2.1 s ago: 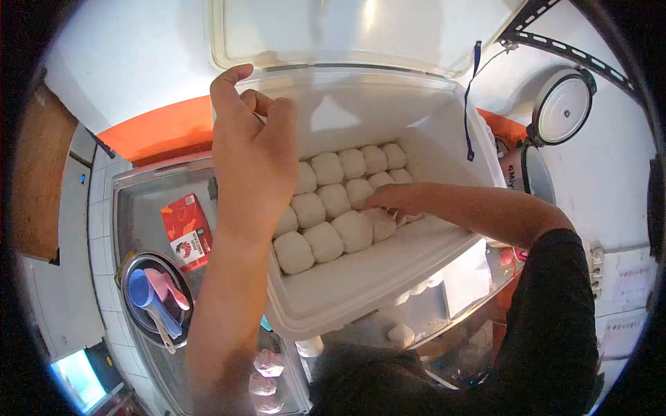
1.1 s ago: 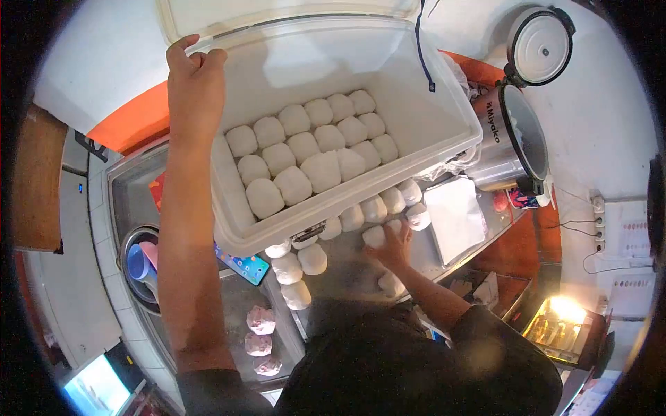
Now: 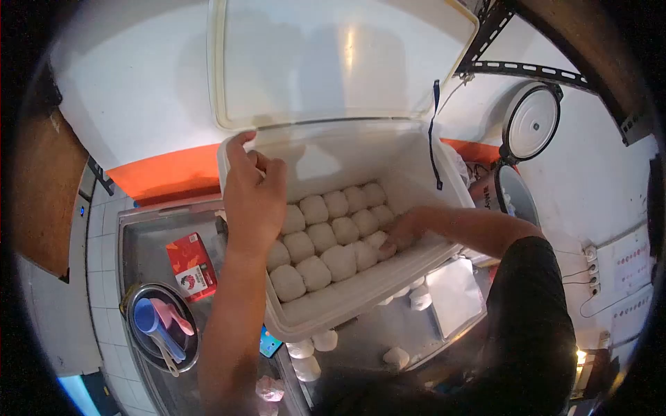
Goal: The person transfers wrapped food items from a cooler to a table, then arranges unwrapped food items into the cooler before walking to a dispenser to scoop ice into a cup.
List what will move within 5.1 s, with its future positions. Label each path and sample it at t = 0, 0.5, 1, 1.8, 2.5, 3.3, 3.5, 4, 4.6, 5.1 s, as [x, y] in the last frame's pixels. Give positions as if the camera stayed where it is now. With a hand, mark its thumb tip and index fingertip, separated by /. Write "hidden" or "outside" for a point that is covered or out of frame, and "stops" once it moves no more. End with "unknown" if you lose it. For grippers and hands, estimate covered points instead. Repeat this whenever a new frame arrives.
pair of white wrapped rice balls: [392, 291] [392, 291] [392, 294] [284, 234] [289, 251] stops
pair of white wrapped rice balls: [312, 341] [312, 341] [312, 341] [312, 341] [312, 341] [306, 344] [307, 340] [357, 343] [337, 208] [340, 231]
left hand: [272, 164]/[253, 141] [278, 158]/[257, 139] [277, 160]/[255, 139] [242, 151]/[205, 140] [248, 154]/[210, 139] [258, 151]/[218, 135] [261, 151]/[223, 136] [258, 154]/[225, 135] stops
right hand: [382, 245]/[389, 225] [432, 272]/[435, 269] [378, 304]/[397, 284] [275, 260]/[288, 217] [301, 258]/[297, 230] [291, 359]/[311, 330] [289, 356]/[314, 330] [357, 350]/[353, 336] [331, 231]/[340, 195] [343, 233]/[342, 217]

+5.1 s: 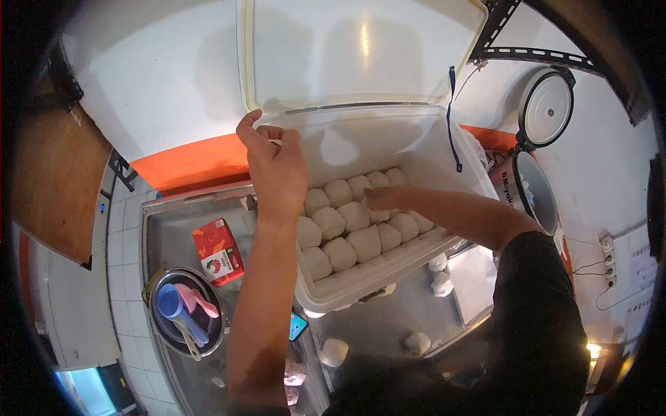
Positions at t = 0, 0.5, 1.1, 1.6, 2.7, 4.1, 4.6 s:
pair of white wrapped rice balls: [379, 293] [379, 293] [374, 287] [384, 290] [399, 198] [407, 197] [407, 197]
pair of white wrapped rice balls: [325, 311] [325, 311] [325, 311] [325, 311] [325, 311] [338, 300] [426, 248]
left hand: [290, 134]/[261, 116] [288, 131]/[259, 116] [290, 130]/[261, 115] [289, 130]/[261, 116] [289, 133]/[264, 115] [292, 130]/[267, 117] [269, 127]/[239, 119]
right hand: [368, 215]/[366, 201] [377, 194]/[369, 185] [358, 300]/[372, 276] [373, 301]/[383, 280] [389, 204]/[398, 194] [327, 319]/[344, 293] [427, 302]/[408, 211]

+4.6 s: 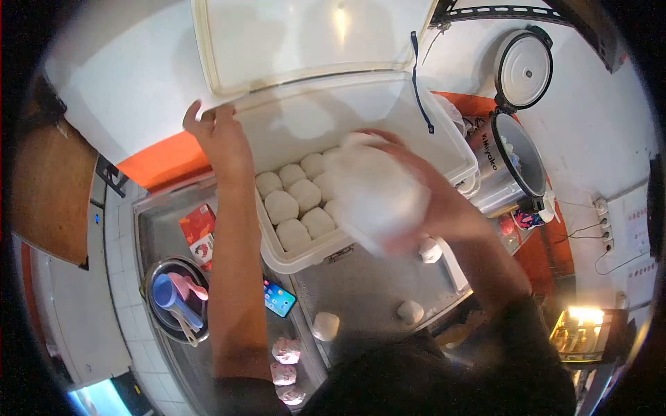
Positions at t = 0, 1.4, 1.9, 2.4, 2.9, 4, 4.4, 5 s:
white wrapped rice ball: [410, 311] [410, 311] [410, 311] [410, 311] [410, 311] [388, 316] [344, 321] [350, 292]
white wrapped rice ball: [326, 327] [326, 327] [326, 327] [326, 327] [326, 327] [326, 327] [326, 327] [333, 308]
pair of white wrapped rice balls: [375, 192] [279, 175] stops
pair of white wrapped rice balls: [430, 250] [411, 234] [405, 241] [452, 241] [327, 148] [324, 158] stops
left hand: [228, 105]/[203, 103] [234, 105]/[208, 98] [238, 104]/[214, 95] [239, 105]/[219, 97] [239, 107]/[215, 97] [228, 106]/[215, 90] [243, 101]/[216, 93] [246, 104]/[222, 95]
right hand: [378, 247]/[354, 159] [396, 257]/[414, 235] [390, 256]/[405, 235] [465, 239]/[454, 229] [315, 160]/[336, 137] [380, 325]/[392, 303] [328, 334]/[346, 310] [332, 323]/[340, 296]

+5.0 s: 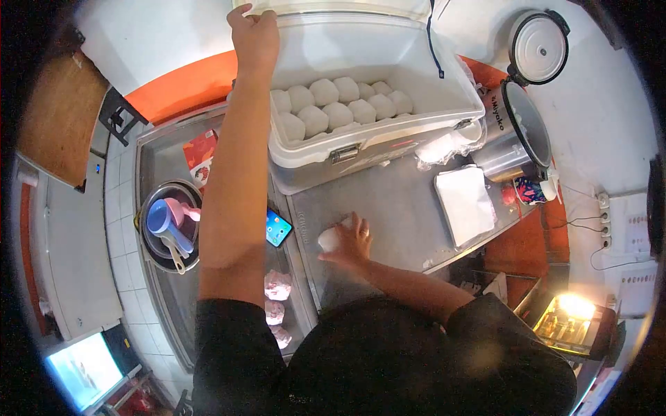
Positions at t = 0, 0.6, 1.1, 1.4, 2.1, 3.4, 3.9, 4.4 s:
cooler lid, gray outside and white inside: [343, 5] [343, 5] [343, 5] [343, 5] [343, 5] [343, 5] [343, 5] outside
pink-printed wrapped ball: [273, 312] [273, 312] [273, 312] [273, 312] [273, 312] [291, 257] hidden hidden
white wrapped rice ball: [349, 225] [465, 184] [382, 76] [395, 59] hidden hidden hidden hidden
white wrapped rice ball: [330, 240] [442, 175] [366, 79] [375, 62] hidden hidden hidden hidden
left hand: [271, 17]/[248, 11] [270, 17]/[254, 8] [273, 16]/[257, 6] [274, 16]/[257, 5] [245, 330]/[235, 328] [314, 260]/[268, 217] [409, 100]/[400, 74] unknown
right hand: [327, 256]/[338, 229] [470, 207]/[436, 160] [362, 94]/[371, 67] [373, 26]/[376, 31] [292, 299]/[273, 281] [400, 114]/[396, 107] [407, 77]/[405, 74] [404, 70]/[403, 67]

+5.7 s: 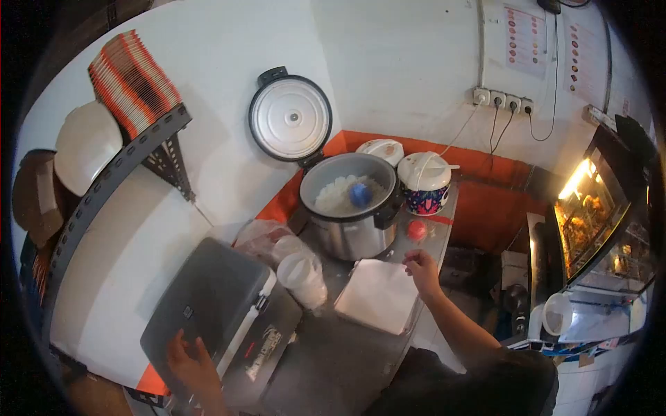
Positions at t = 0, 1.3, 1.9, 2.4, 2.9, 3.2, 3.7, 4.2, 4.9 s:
large rice cooker lid: [290, 118] [273, 125] [332, 128] [347, 182] [347, 182] [347, 182] hidden hidden hidden
left hand: [198, 344]/[182, 335] [278, 66]/[266, 69] [370, 97]/[329, 84] [394, 195]/[366, 181] [421, 356]/[413, 359] [520, 405]/[515, 407] outside outside unknown
right hand: [409, 263]/[406, 257] [433, 215]/[436, 217] [435, 227]/[436, 224] [438, 230]/[439, 227] [392, 265]/[387, 260] [376, 327]/[367, 323] outside outside/[271, 412] [273, 411]/[272, 400]

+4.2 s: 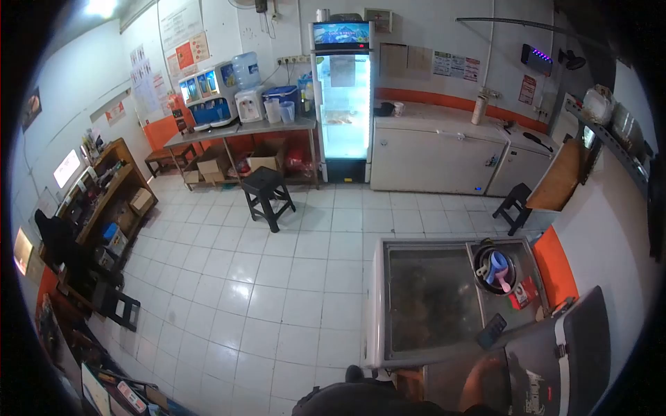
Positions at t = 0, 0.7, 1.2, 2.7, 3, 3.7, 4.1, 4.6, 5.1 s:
white mug: [399, 108] [399, 108] [399, 108] hidden hidden [306, 84] [278, 80] [271, 81] [265, 79]
blue ice box lid: [280, 92] [280, 92] [280, 92] [280, 92] [280, 92] [280, 92] [280, 92] [281, 89] [285, 79]
left hand: [279, 406]/[283, 400] [272, 399]/[270, 398] [268, 278]/[267, 283] unknown
right hand: [489, 354]/[494, 355] [489, 352]/[494, 358] [458, 310]/[467, 316] unknown

